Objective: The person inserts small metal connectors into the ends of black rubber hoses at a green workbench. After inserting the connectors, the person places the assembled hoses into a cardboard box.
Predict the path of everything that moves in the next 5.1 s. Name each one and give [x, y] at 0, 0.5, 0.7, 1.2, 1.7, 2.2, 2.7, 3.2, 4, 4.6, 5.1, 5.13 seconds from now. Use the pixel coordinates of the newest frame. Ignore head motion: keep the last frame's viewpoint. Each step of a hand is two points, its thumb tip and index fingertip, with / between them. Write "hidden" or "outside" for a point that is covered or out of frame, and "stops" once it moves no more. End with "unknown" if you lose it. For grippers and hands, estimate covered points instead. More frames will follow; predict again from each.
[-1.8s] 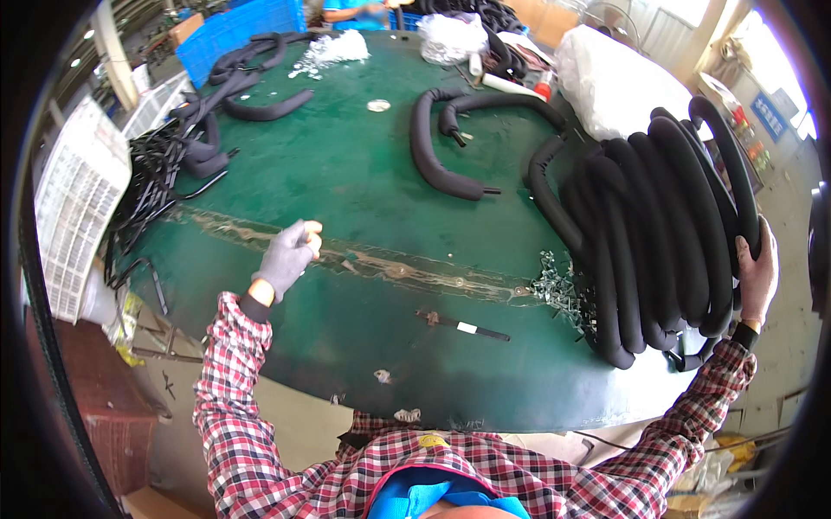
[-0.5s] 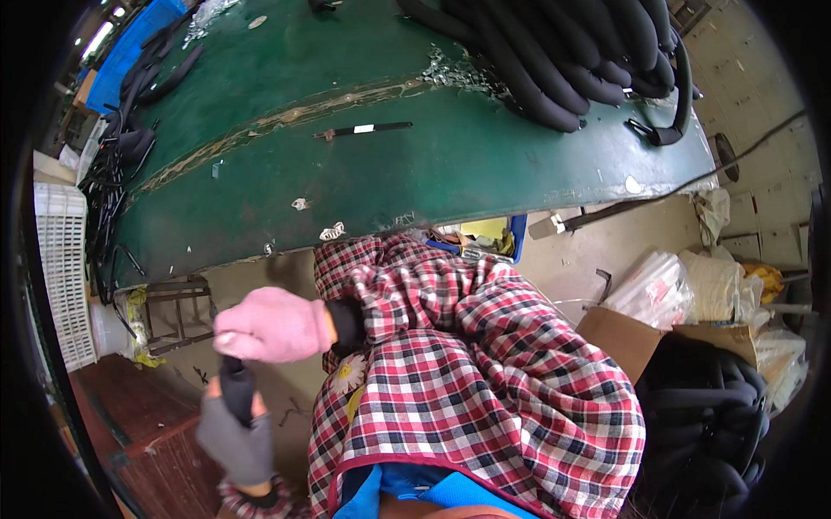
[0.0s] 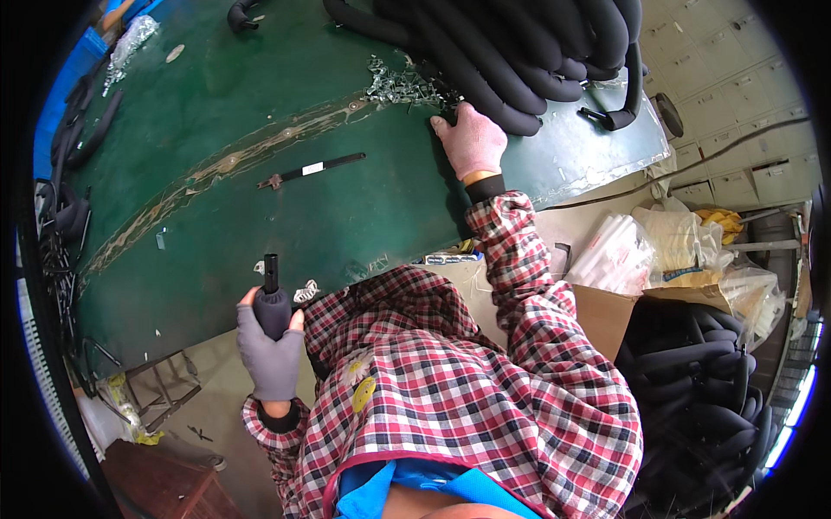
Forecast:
black padded U-shaped hose: [271, 311] [259, 302] [265, 304] [258, 310] [268, 317] [274, 323] [283, 322] [306, 308] [312, 303] [297, 298] stops
thin metal insertion tool with white label: [312, 169] [312, 169] [312, 169] [312, 169] [312, 169] [312, 169] [312, 169] [312, 169] [312, 169] [318, 159] [316, 230] [318, 231]
small metal connector: hidden hidden hidden [274, 296] [281, 284] [288, 271] [296, 257] [285, 258] [296, 258] stops
left hand: [293, 314]/[262, 289] [281, 303]/[255, 282] [283, 305]/[257, 285] [276, 308]/[251, 290] [288, 317]/[260, 296] [292, 319]/[261, 299] [305, 312]/[267, 290] [325, 299]/[280, 281] [326, 300]/[290, 277] [306, 298]/[282, 264] [304, 303]/[283, 265] [304, 305]/[284, 267]
right hand: [442, 121]/[460, 123] [451, 129]/[465, 125] [438, 113]/[452, 111] [281, 298]/[271, 292] [278, 292]/[277, 309] [285, 303]/[274, 308] [299, 257]/[287, 255] [293, 244]/[275, 249] [307, 245]/[288, 252] [313, 164]/[317, 157] [312, 230]/[320, 227] [312, 232]/[323, 227]

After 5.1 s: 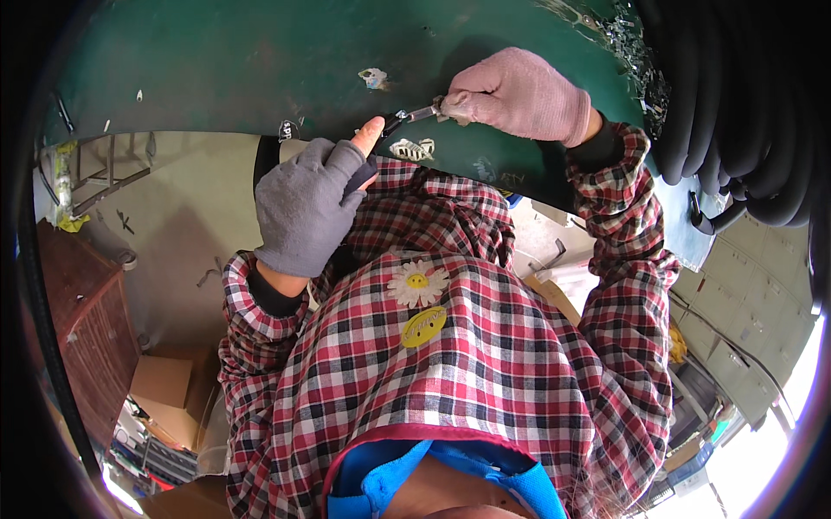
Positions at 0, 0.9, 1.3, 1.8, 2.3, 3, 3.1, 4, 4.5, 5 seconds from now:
black padded U-shaped hose: [364, 169] [369, 176] [365, 173] [363, 168] [347, 187] [285, 320] [306, 298] [377, 202] [348, 170] [371, 182]
thin metal insertion tool with white label: [444, 106] [435, 109] [418, 114] [412, 111] [407, 125] [514, 20] stops
left hand: [363, 176]/[379, 119] [362, 188]/[383, 127] [352, 191]/[385, 121] [363, 174]/[388, 119] [358, 191]/[379, 127] [136, 386]/[117, 350] [157, 289]/[141, 267] [401, 215]/[389, 157] [393, 180]/[362, 121] [412, 191]/[378, 133]
right hand: [450, 107]/[456, 108] [440, 112]/[464, 104] [427, 115]/[452, 108] [420, 114]/[439, 109] [416, 119]/[445, 122] [376, 269]/[318, 222] [388, 281]/[325, 257] [637, 112]/[646, 101] [428, 177]/[431, 165] [429, 173]/[388, 165]

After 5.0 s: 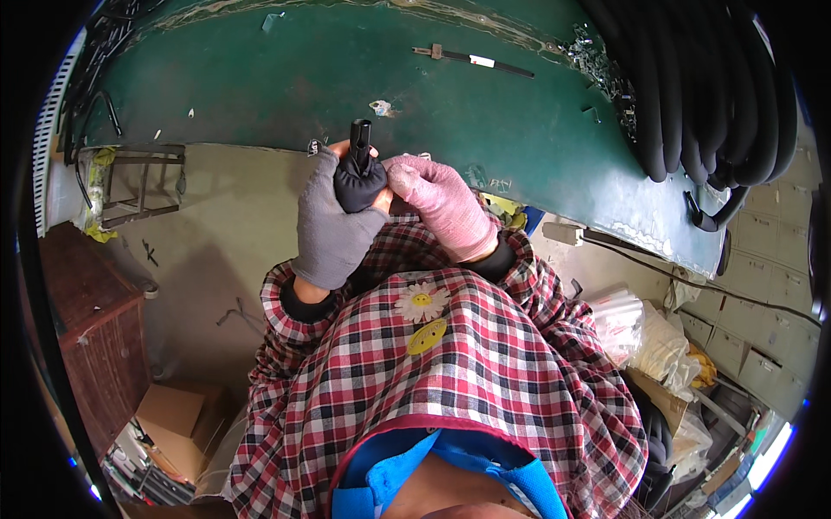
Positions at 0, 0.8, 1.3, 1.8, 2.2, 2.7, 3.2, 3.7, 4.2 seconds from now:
black padded U-shaped hose: [358, 183] [367, 182] [386, 173] [395, 177] [396, 177] [377, 172] [366, 188] [371, 189] [374, 193]
thin metal insertion tool with white label: [479, 61] [479, 61] [479, 61] [479, 61] [479, 61] [479, 61] [453, 108] [431, 131] [419, 126]
small metal connector: [392, 170] [398, 171] [452, 98] [417, 102] [415, 120] [405, 120] [396, 147] [400, 151] hidden
left hand: [389, 192]/[365, 148] [393, 183]/[367, 146] [412, 178]/[395, 132] [415, 178]/[401, 134] [412, 175]/[398, 135] [395, 177]/[386, 118] [382, 196]/[380, 146] [381, 200]/[382, 149] [382, 202]/[385, 147]
right hand: [397, 174]/[374, 174] [397, 176]/[381, 168] [477, 93]/[430, 81] [433, 92]/[401, 108] [428, 99]/[400, 115] [461, 59]/[447, 51] [474, 110]/[469, 103] [446, 141]/[443, 131] [436, 135]/[448, 134]

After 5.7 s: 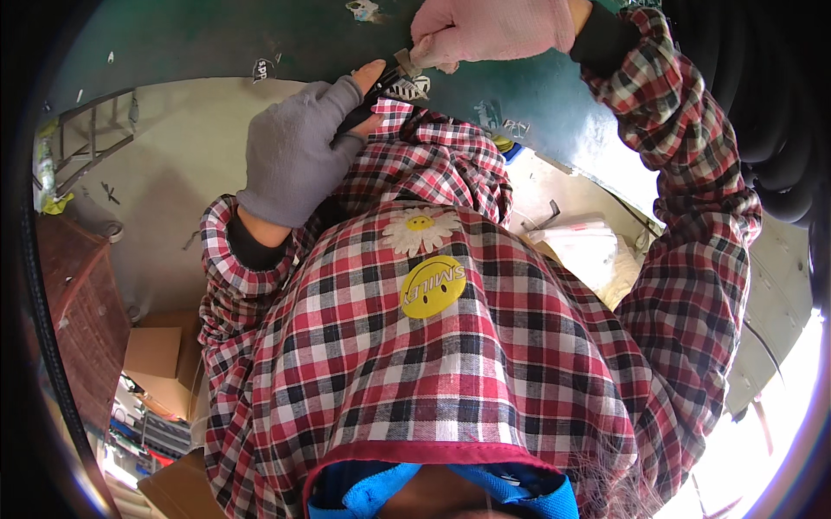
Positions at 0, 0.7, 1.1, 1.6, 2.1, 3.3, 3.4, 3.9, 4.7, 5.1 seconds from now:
black padded U-shaped hose: [362, 110] [253, 242] [202, 383] [177, 158] [103, 232] [145, 316] [150, 315] [150, 305] [118, 334] [112, 305]
thin metal insertion tool with white label: [410, 61] outside [681, 447] stops
open brown cardboard box: [161, 365] [161, 365] [161, 365] [161, 365] [161, 365] [161, 365] [134, 354] [133, 346] [121, 375] [156, 334]
left hand: [358, 126]/[377, 70] [287, 251]/[237, 213] [226, 370]/[135, 390] [175, 364]/[163, 401] [230, 384]/[243, 391] [313, 418]/[333, 429] [323, 422]/[343, 433] [312, 428]/[331, 438] [214, 265]/[231, 266] [189, 298]/[203, 296]
right hand: [435, 61]/[452, 68] outside [319, 211]/[257, 176] [207, 145]/[191, 133] [129, 235]/[126, 222] [137, 310]/[139, 313] [140, 304]/[141, 308] [140, 296]/[140, 298] [119, 325]/[113, 323] [115, 310]/[113, 301]

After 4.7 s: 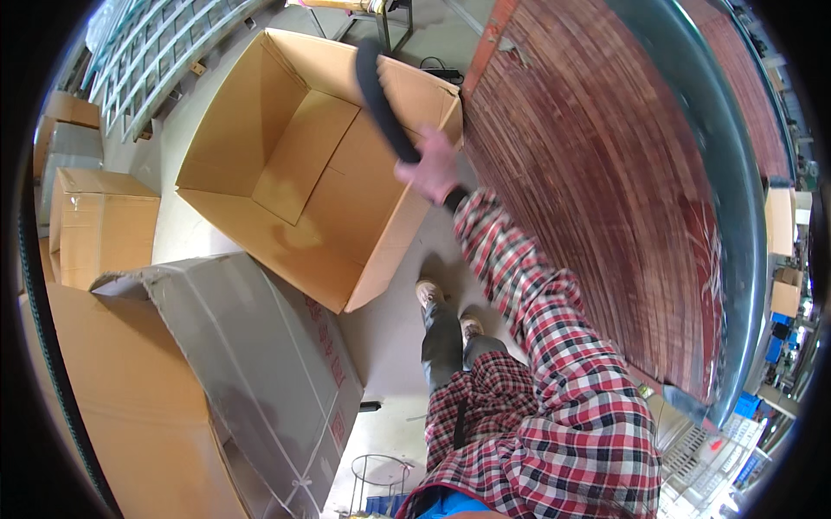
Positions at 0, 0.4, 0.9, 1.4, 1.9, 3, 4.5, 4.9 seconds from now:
black padded U-shaped hose: [393, 130] [438, 105] [451, 173] [499, 240] hidden [196, 443] hidden hidden
open brown cardboard box: [322, 169] [323, 150] [320, 184] [340, 242] [376, 219] hidden [369, 131] [369, 131]
bundle of black padded hoses: hidden hidden hidden hidden hidden hidden [341, 435] [369, 331]
left hand: [370, 430]/[359, 428] [341, 329]/[332, 329] [310, 319]/[314, 329] [332, 315]/[329, 324] [391, 312]/[391, 316] [347, 368]/[344, 378] [317, 366]/[337, 397] [315, 341]/[352, 329]
right hand: [402, 166]/[418, 139] [426, 111]/[439, 109] [443, 192]/[450, 189] [486, 254]/[498, 256] [436, 217]/[448, 215] [205, 428]/[204, 436] [243, 369]/[293, 425] [312, 380]/[365, 363]

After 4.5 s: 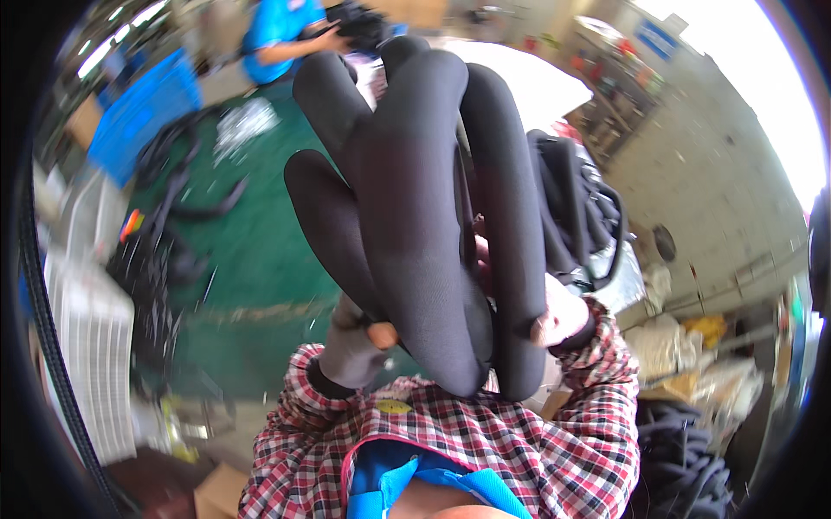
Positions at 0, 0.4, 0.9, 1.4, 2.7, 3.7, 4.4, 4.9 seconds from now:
bundle of black padded hoses: [422, 221] [380, 334] [430, 401] outside [425, 323] stops
bundle of black padded hoses: hidden hidden hidden hidden hidden [614, 108] [610, 91] [610, 91]
left hand: [384, 334]/[394, 278] [433, 346]/[387, 344] [452, 420]/[422, 423] outside [511, 336]/[519, 336] [606, 111]/[595, 117] [602, 109]/[591, 112] [602, 102]/[591, 103]
right hand: [519, 348]/[481, 247] [460, 296]/[393, 297] [421, 349]/[408, 371] outside/[325, 510] [542, 275]/[534, 274] [625, 112]/[628, 115] [632, 84]/[619, 85] [629, 89]/[616, 88]

